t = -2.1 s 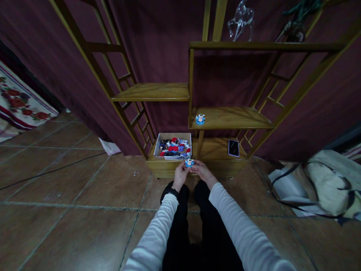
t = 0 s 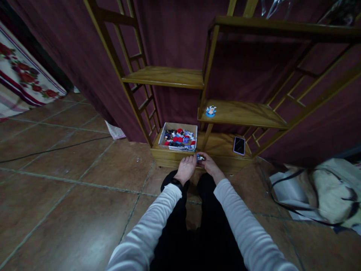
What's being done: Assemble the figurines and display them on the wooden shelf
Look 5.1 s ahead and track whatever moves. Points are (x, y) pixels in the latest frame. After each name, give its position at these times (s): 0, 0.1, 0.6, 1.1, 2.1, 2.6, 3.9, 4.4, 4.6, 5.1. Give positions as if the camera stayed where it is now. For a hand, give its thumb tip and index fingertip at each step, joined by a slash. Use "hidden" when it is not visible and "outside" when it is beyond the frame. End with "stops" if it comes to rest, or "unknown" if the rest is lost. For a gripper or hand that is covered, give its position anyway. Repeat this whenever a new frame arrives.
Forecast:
cow-patterned figurine on blue base: (200, 158) (199, 158) (200, 159) (198, 158) (195, 157) (195, 157) (198, 159) (197, 158) (196, 159) (193, 154)

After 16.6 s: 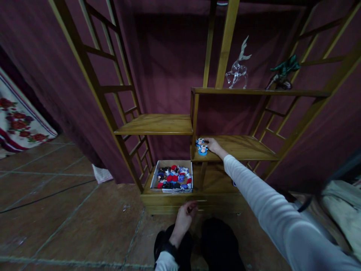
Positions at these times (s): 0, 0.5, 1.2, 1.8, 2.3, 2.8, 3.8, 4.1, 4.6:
left hand: (198, 208)/(198, 202) (191, 206)/(192, 201) (153, 175)/(151, 174) (152, 171)/(151, 170) (173, 175)/(172, 174) unknown
right hand: (201, 144)/(200, 142) (212, 143)/(212, 139) (171, 186)/(167, 183) (178, 173)/(179, 172) (174, 173)/(174, 171) (177, 171)/(178, 171) (173, 175)/(172, 171) (174, 176)/(174, 171) (175, 167)/(174, 165)

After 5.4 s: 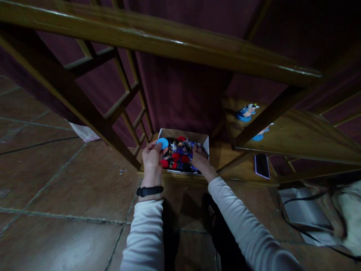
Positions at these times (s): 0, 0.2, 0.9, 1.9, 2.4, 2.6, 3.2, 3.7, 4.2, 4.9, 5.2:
round blue figurine base: (162, 143) (160, 143) (151, 144) (150, 143) (154, 143) (156, 143) (181, 148) (194, 150) (193, 150) (194, 157) (194, 161)
left hand: (162, 144)/(161, 141) (161, 144)/(159, 140) (153, 145)/(151, 141) (151, 144)/(149, 140) (154, 144)/(152, 141) (156, 144)/(154, 141) (179, 149)/(178, 146) (198, 152)/(198, 151) (197, 152)/(194, 153) (195, 154)/(191, 157) (193, 158)/(189, 159)

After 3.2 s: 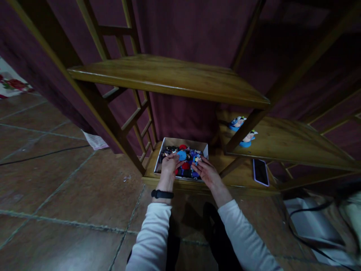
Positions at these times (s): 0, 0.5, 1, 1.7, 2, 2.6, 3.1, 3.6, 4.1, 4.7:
round blue figurine base: (182, 155) (193, 157) (192, 157) (194, 163) (193, 167) stops
left hand: (180, 156)/(180, 153) (197, 159)/(197, 158) (196, 158)/(194, 159) (195, 160)/(191, 163) (192, 164)/(189, 165) (192, 161)/(192, 161) (191, 161)/(190, 161) (191, 162)/(189, 160) (195, 160)/(192, 159) (194, 161)/(191, 161)

